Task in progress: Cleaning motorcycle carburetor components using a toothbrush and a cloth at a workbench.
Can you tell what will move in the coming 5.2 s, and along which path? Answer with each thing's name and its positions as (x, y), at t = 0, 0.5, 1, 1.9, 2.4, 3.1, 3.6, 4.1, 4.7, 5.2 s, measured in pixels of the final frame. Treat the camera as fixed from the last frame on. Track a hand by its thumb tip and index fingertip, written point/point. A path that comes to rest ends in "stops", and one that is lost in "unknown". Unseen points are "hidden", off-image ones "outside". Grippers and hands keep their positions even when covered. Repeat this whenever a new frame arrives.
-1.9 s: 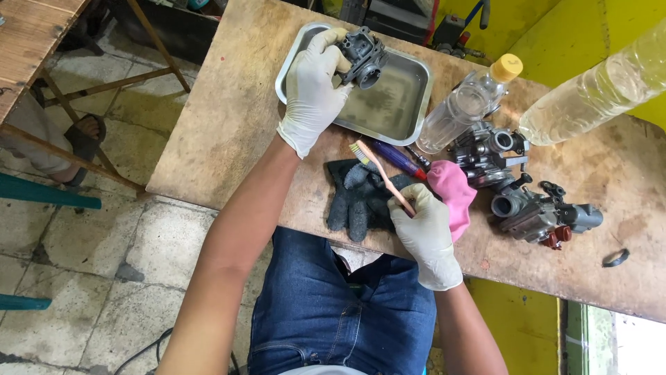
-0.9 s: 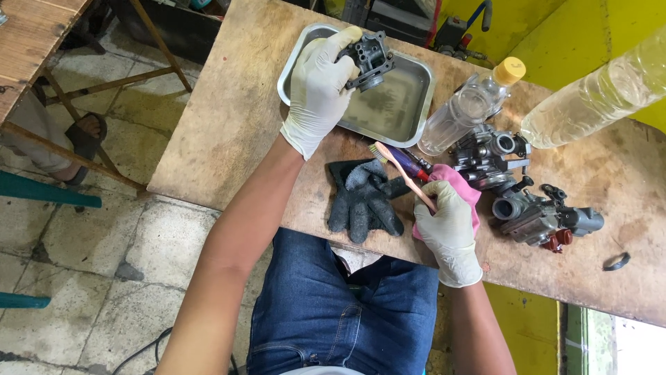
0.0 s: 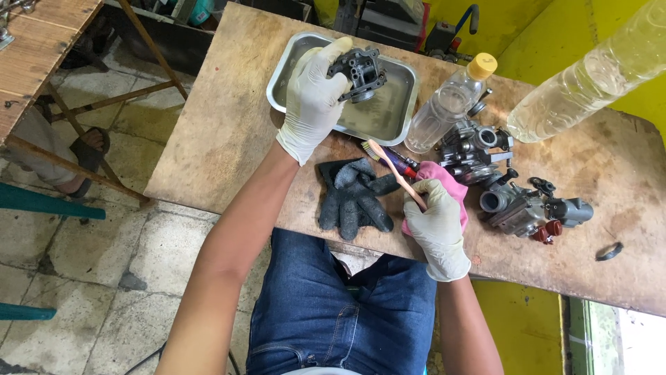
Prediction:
grey carburetor body: (359, 74) (351, 120) (344, 160) (352, 181) (350, 183) (350, 183) (349, 182) (349, 182) (350, 181) (352, 178)
peach toothbrush: (402, 180) (405, 178) (406, 189) (408, 177) (397, 185) (389, 178) (381, 174) stops
thin brass pick: (390, 203) (390, 203) (390, 203) (390, 203) (390, 203) (390, 203) (413, 181) (403, 190) (399, 204) (398, 200)
left hand: (333, 67)/(336, 87) (350, 124)/(339, 126) (334, 163)/(328, 167) (346, 177)/(334, 189) (341, 177)/(333, 189) (339, 178)/(333, 190) (341, 176)/(333, 189) (339, 176)/(333, 189) (334, 177)/(333, 186) (340, 172)/(333, 184)
right hand: (412, 198)/(410, 194) (410, 198)/(415, 191) (409, 201)/(414, 193) (400, 196)/(400, 187) (395, 202)/(398, 188) (406, 196)/(409, 180) (437, 181)/(446, 177) (397, 200)/(402, 194) (382, 203)/(386, 195) (377, 200)/(383, 194)

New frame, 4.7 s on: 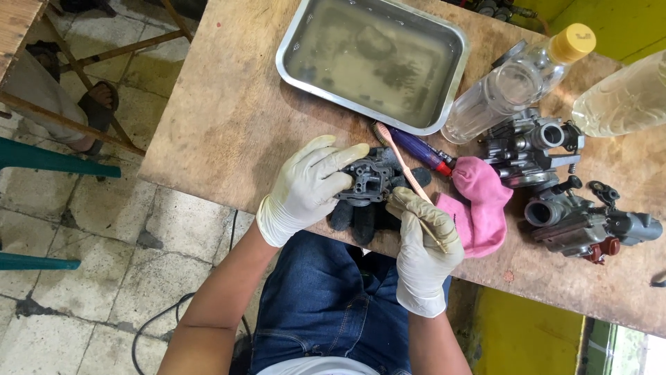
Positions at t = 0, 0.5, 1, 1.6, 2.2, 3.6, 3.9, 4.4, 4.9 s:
thin brass pick: (429, 231) (426, 224) (399, 227) (395, 230) (427, 229) (445, 223) (442, 215) (427, 227) (421, 227)
left hand: (351, 174)/(348, 184) (357, 171)/(349, 183) (367, 174)/(352, 189) (368, 174)/(350, 189) (368, 177)/(351, 190) (354, 176)/(349, 184) (358, 176)/(348, 181) (357, 175)/(353, 177) (352, 176)/(356, 178)
right hand: (405, 207)/(411, 198) (399, 202)/(408, 195) (389, 195)/(392, 193) (387, 193)/(396, 190) (389, 197)/(400, 192) (426, 199)/(424, 186) (407, 199)/(415, 190) (394, 198)/(401, 196) (400, 191)/(400, 194)

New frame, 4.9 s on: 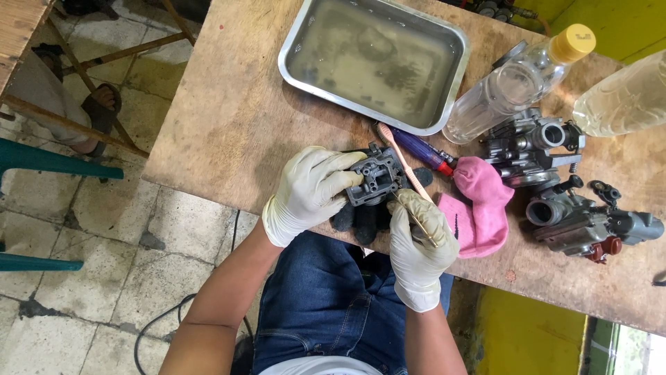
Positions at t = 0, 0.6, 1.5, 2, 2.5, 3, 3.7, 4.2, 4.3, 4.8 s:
thin brass pick: (421, 226) (421, 224) (405, 236) (393, 240) (405, 236) (424, 229) (427, 225) (430, 218) stops
right hand: (401, 190)/(400, 193) (399, 197)/(403, 195) (387, 205)/(388, 213) (380, 212)/(378, 216) (388, 204)/(386, 211) (405, 205)/(406, 205) (402, 196)/(406, 197) (404, 192)/(410, 191) stops

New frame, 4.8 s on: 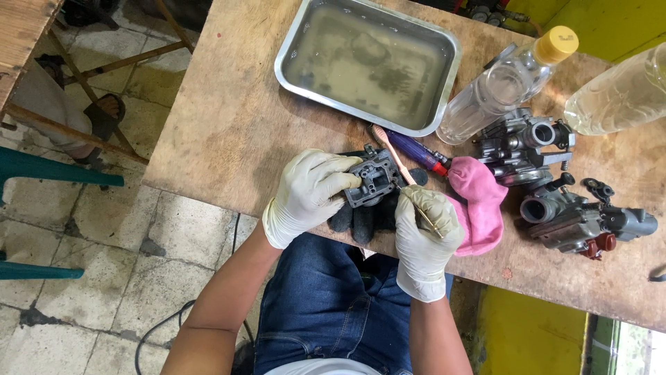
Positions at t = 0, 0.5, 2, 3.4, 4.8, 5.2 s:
thin brass pick: (425, 217) (423, 218) (423, 220) (420, 223) (436, 230) (469, 196)
right hand: (404, 192)/(408, 191) (400, 195)/(404, 194) (401, 194)/(404, 195) (397, 196)/(398, 199) (400, 206)/(403, 205) (454, 208)/(451, 208)

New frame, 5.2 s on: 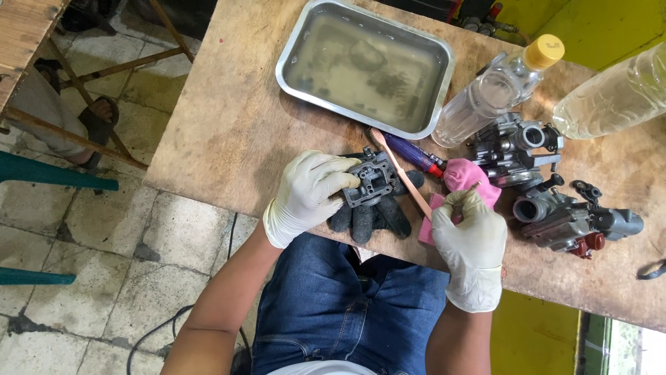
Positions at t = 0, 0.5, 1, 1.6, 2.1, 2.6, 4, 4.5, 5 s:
peach toothbrush: (407, 182) (406, 181) (416, 183) (427, 201) (421, 225) (455, 209) (405, 237) (406, 237) (431, 224)
thin brass pick: (464, 196) hidden hidden hidden (411, 176) stops
left hand: (355, 179)/(354, 183) (355, 180)/(353, 183) (356, 180)/(352, 182) (335, 183)/(353, 178) (341, 177)/(351, 179) (336, 179)/(351, 176) (349, 175)/(350, 176) (347, 175)/(348, 176) (338, 176)/(344, 175)
right hand: (450, 209)/(447, 208) (410, 196)/(414, 189) (428, 200)/(429, 198) (441, 227)/(437, 210) (429, 241)/(430, 233) (462, 232)/(463, 220) (420, 256)/(418, 240) (417, 252)/(414, 244) (441, 242)/(439, 229)

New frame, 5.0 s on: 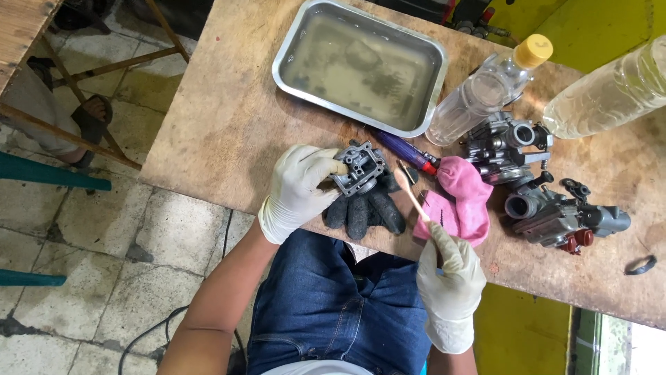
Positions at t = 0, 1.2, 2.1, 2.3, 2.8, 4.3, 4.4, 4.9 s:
peach toothbrush: (426, 219) (395, 201) stops
pink sock: (462, 204) (441, 196) (373, 186) (386, 184) (412, 189) (489, 219) (489, 222) (492, 233)
left hand: (334, 173)/(340, 171) (344, 170)/(343, 174) (346, 168)/(341, 172) (346, 168)/(341, 172) (343, 169)/(340, 173) (347, 192)/(359, 140) (347, 191)/(359, 141) (345, 184)/(356, 150)
right hand: (435, 237)/(434, 225) (463, 195)/(466, 187) (394, 198)/(376, 184) (409, 199)/(402, 185) (423, 189)/(431, 178) (560, 215)/(554, 215) (547, 214)/(554, 214) (554, 224)/(551, 222)

